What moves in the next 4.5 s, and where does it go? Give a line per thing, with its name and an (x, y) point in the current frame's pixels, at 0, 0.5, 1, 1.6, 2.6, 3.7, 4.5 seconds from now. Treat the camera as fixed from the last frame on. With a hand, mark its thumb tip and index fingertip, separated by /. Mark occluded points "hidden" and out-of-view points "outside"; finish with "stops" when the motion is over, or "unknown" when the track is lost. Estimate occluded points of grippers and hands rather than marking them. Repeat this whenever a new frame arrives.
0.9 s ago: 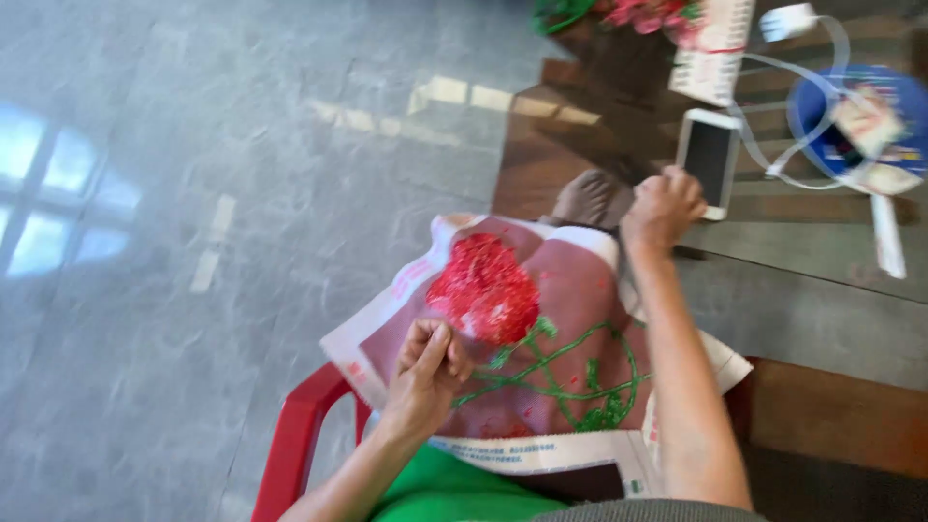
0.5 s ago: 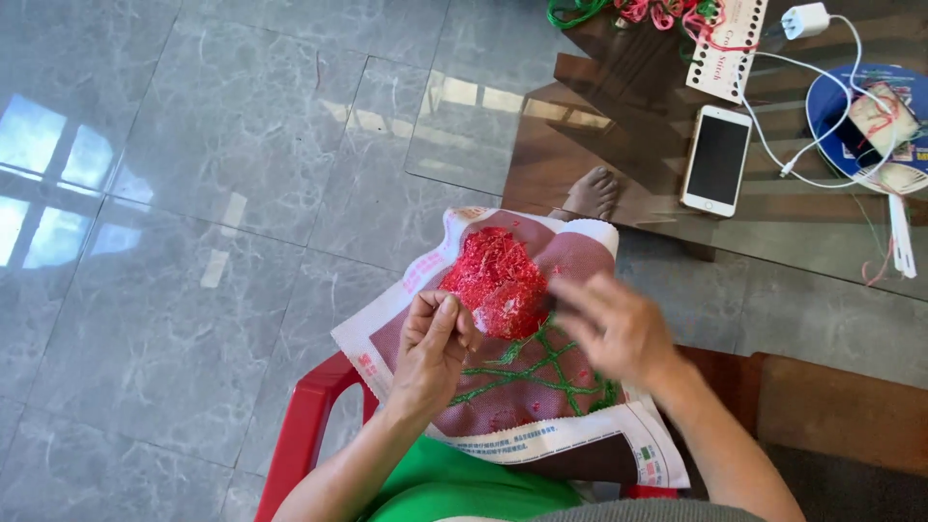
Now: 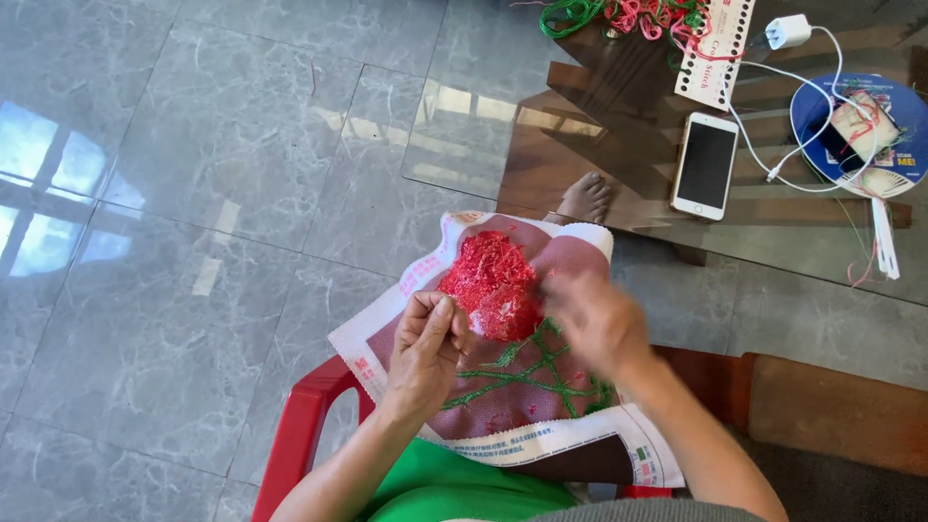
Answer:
cross-stitch fabric with red flower: (505, 351) (515, 346) (515, 346) (545, 355) (507, 293) (509, 305) (576, 168)
white thread organizer card with colored floss: (713, 51) (713, 51) (713, 51) (713, 51) (713, 51) (683, 53) (708, 53)
left hand: (444, 303)/(448, 304) (474, 327)/(472, 323) (507, 354)/(509, 349) (555, 384)/(557, 387) (506, 353)/(527, 311) (524, 308)/(520, 296) (723, 157)/(745, 181)
right hand: (551, 297)/(552, 284) (624, 191)/(634, 166) (511, 367)/(508, 368) (561, 384)/(553, 391) (848, 166)/(860, 164) (683, 73)/(682, 69) (748, 42)/(741, 47)

